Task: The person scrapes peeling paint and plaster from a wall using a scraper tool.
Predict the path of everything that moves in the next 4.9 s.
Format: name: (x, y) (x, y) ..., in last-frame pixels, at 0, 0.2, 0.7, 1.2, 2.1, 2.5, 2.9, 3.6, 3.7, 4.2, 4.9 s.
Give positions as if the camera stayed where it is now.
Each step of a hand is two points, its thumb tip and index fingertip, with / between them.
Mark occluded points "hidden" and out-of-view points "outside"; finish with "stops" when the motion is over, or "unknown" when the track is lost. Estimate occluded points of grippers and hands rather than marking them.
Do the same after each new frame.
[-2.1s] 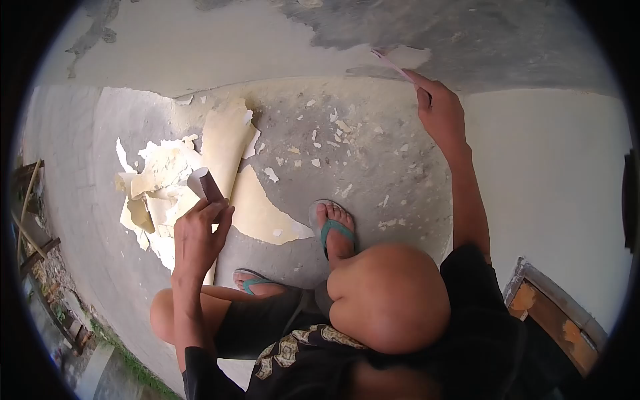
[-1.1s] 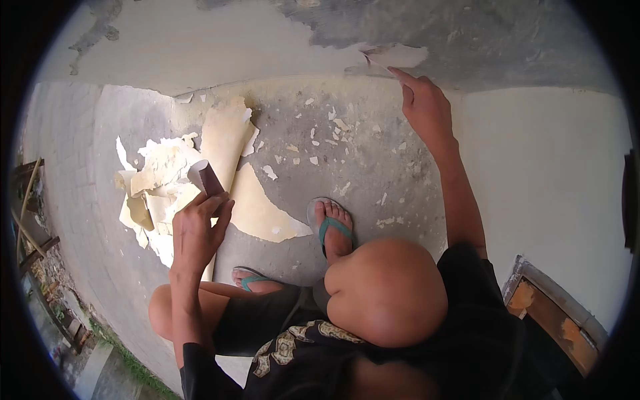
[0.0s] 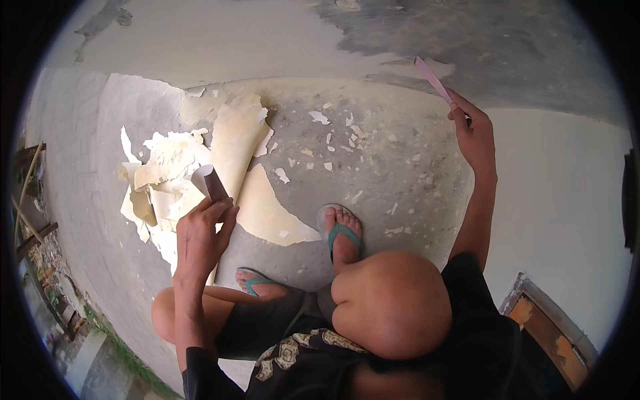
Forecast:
pink-bladed scraper with dark handle: (442, 92) (441, 93) (442, 90) (413, 79) (393, 77) (414, 68) (406, 72) (398, 76) (408, 78) (413, 75) (391, 69)
folded brown sandpaper: (210, 184) (211, 184) (204, 187) (210, 186) (202, 188) (200, 193) (202, 194) (193, 200) (195, 201) (199, 200) (213, 189)
left hand: (233, 211)/(230, 204) (234, 211)/(231, 205) (226, 213)/(223, 205) (232, 209)/(229, 203) (223, 216)/(219, 210) (224, 218)/(219, 214) (226, 221)/(222, 215) (220, 227)/(217, 218) (221, 228)/(218, 219) (224, 228)/(222, 219) (238, 220)/(230, 216)
right hand: (453, 105)/(446, 90) (451, 103)/(444, 87) (450, 106)/(443, 86) (430, 99)/(419, 81) (415, 95)/(402, 78) (438, 85)/(420, 70) (427, 84)/(412, 72) (417, 85)/(404, 76) (428, 90)/(415, 80) (431, 87)/(421, 78) (396, 66)/(401, 66)

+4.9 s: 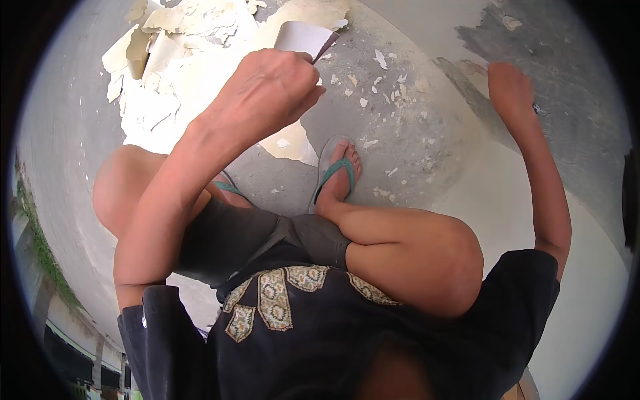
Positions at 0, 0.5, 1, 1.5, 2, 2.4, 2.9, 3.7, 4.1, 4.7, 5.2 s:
pink-bladed scraper with dark handle: (488, 72) (481, 66) (484, 71) (407, 81) (442, 65) (449, 70) (489, 98) (448, 74) (447, 74) (462, 82) (447, 84)
folded brown sandpaper: (306, 42) (276, 53) (271, 47) (293, 59) (412, 41) (410, 45) (462, 62) (404, 59) (406, 55) (419, 60) (421, 64)
left hand: (311, 90)/(299, 81) (289, 98)/(272, 98) (288, 97)/(268, 93) (310, 99)/(302, 84) (415, 69)/(410, 55) (410, 66)/(406, 58) (460, 84)/(460, 76) (410, 80)/(406, 70) (409, 76)/(407, 68) (422, 81)/(417, 73) (419, 84)/(416, 76)
right hand: (495, 74)/(495, 76) (487, 74)/(490, 76) (495, 72)/(494, 73) (420, 80)/(413, 76) (454, 67)/(440, 64) (460, 72)/(446, 69) (502, 105)/(491, 96) (457, 72)/(444, 71) (457, 74)/(443, 67) (471, 81)/(457, 77) (461, 86)/(447, 83)

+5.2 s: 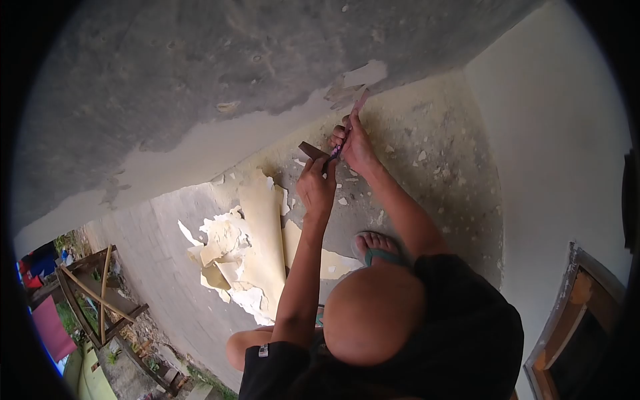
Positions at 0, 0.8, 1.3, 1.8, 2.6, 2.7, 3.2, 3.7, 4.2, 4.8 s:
pink-bladed scraper with dark handle: (348, 126) (347, 119) (356, 121) (371, 123) (401, 128) (391, 127) (386, 161) (338, 136) (339, 129) (343, 141)
folded brown sandpaper: (313, 152) (314, 144) (328, 148) (312, 166) (257, 239) (257, 242) (250, 253) (260, 251) (260, 249) (263, 245)
left hand: (332, 164)/(324, 161) (334, 153)/(328, 150) (347, 160)/(340, 156) (323, 181)/(324, 172) (270, 250)/(268, 241) (270, 252)/(269, 243) (265, 264)/(264, 257) (274, 263)/(273, 255) (273, 260)/(271, 252) (280, 258)/(279, 252)
right hand: (356, 109)/(348, 126) (355, 103)/(347, 121) (363, 106)/(356, 124) (373, 105)/(367, 121) (395, 98)/(388, 112) (383, 107)/(381, 112) (383, 151)/(377, 143) (340, 118)/(336, 135) (343, 110)/(340, 130) (347, 123)/(346, 145)

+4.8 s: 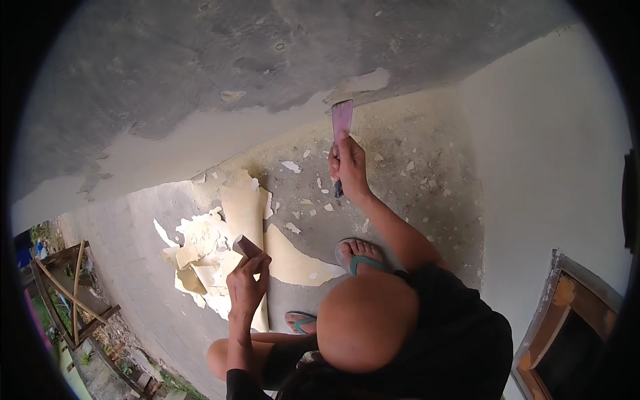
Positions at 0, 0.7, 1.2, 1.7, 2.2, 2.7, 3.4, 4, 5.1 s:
pink-bladed scraper with dark handle: (340, 146) (330, 136) (326, 141) (331, 140) (328, 135) (334, 134) (330, 134) (328, 141) (331, 132)
right hand: (347, 128)/(342, 150) (337, 115)/(329, 137) (336, 119)/(328, 142) (335, 121)/(328, 145) (337, 114)/(328, 139) (343, 109)/(333, 135) (340, 109)/(330, 135) (341, 111)/(331, 138) (342, 114)/(332, 140)

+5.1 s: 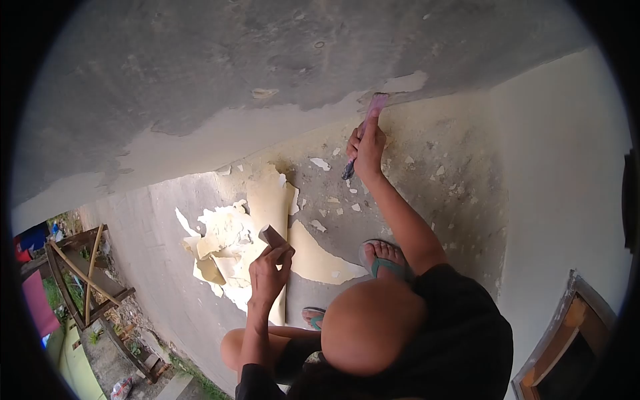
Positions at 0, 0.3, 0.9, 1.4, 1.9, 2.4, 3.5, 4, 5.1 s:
pink-bladed scraper with dark handle: (364, 133) (362, 134) (403, 109) (359, 145) (362, 129) (391, 142) (383, 111) (366, 135) (375, 126)
right hand: (376, 115)/(365, 140) (375, 111)/(364, 136) (431, 88)/(405, 109) (375, 118)/(361, 143) (379, 107)/(362, 131) (405, 121)/(393, 144) (396, 93)/(379, 119) (375, 109)/(365, 135) (385, 104)/(374, 130)

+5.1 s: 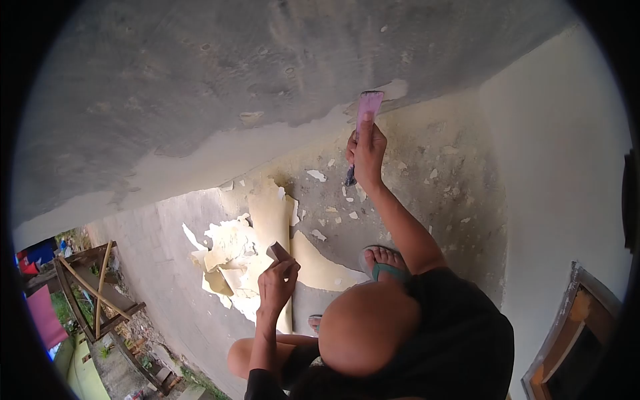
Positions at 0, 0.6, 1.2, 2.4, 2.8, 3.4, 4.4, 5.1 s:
pink-bladed scraper with dark handle: (361, 136) (393, 112) (352, 140) (354, 138) (349, 140) (386, 151) (414, 125) (362, 140)
folded brown sandpaper: (280, 253) (277, 257) (284, 252) (280, 251) (285, 244) (298, 187) (330, 171) (278, 157)
left hand: (296, 271)/(294, 266) (292, 271)/(290, 267) (299, 266)/(296, 261) (295, 264)/(293, 261) (301, 259)/(299, 253) (320, 219)/(315, 209) (335, 203)/(319, 198) (290, 184)/(276, 189)
right hand: (368, 114)/(360, 140) (409, 89)/(392, 116) (364, 114)/(350, 141) (368, 113)/(355, 138) (366, 113)/(348, 142) (385, 129)/(396, 119) (420, 96)/(413, 101) (371, 119)/(383, 105)

